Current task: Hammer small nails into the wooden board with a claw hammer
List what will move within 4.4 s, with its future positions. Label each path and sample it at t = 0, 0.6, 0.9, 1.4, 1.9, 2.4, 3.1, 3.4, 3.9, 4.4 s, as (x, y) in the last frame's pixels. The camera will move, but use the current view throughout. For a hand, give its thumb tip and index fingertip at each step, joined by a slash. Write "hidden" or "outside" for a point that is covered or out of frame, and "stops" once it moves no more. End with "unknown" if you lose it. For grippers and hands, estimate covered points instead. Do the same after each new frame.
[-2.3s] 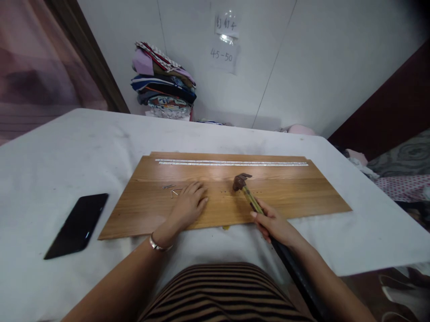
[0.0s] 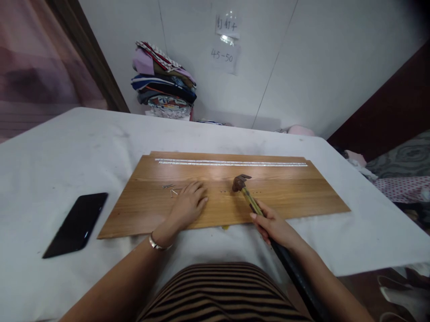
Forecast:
claw hammer with yellow and black handle: (258, 211) (258, 212) (258, 211) (257, 212) (257, 211) (258, 211) (258, 211) (258, 210) (262, 205) (275, 192)
right hand: (249, 214)/(246, 199) (249, 214)/(246, 199) (249, 215)/(246, 199) (249, 215)/(246, 200) (249, 214)/(246, 199) (249, 213)/(246, 199) (250, 213)/(246, 199) (250, 214)/(246, 199) (254, 209)/(250, 196) (266, 182)/(263, 179)

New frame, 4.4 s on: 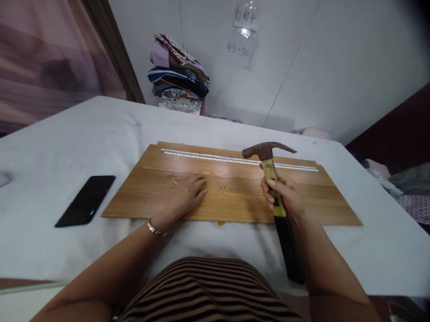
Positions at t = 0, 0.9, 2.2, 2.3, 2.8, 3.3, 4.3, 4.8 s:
claw hammer with yellow and black handle: (275, 193) (264, 208) (261, 212) (261, 211) (259, 211) stops
right hand: (267, 181)/(264, 179) (255, 199)/(245, 189) (251, 204)/(242, 187) stops

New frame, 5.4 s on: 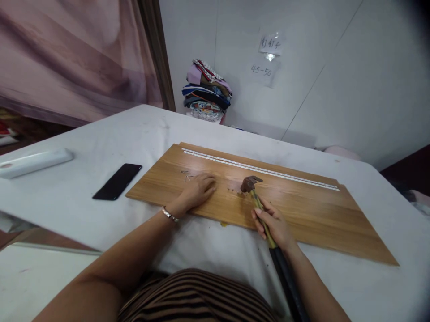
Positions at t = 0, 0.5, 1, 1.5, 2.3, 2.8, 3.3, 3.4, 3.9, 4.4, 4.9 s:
left hand: (215, 188)/(217, 184) (215, 188)/(217, 183) (215, 187)/(216, 184) (216, 187)/(217, 183) (215, 187)/(216, 183) (215, 189)/(216, 185) (214, 187)/(213, 193) stops

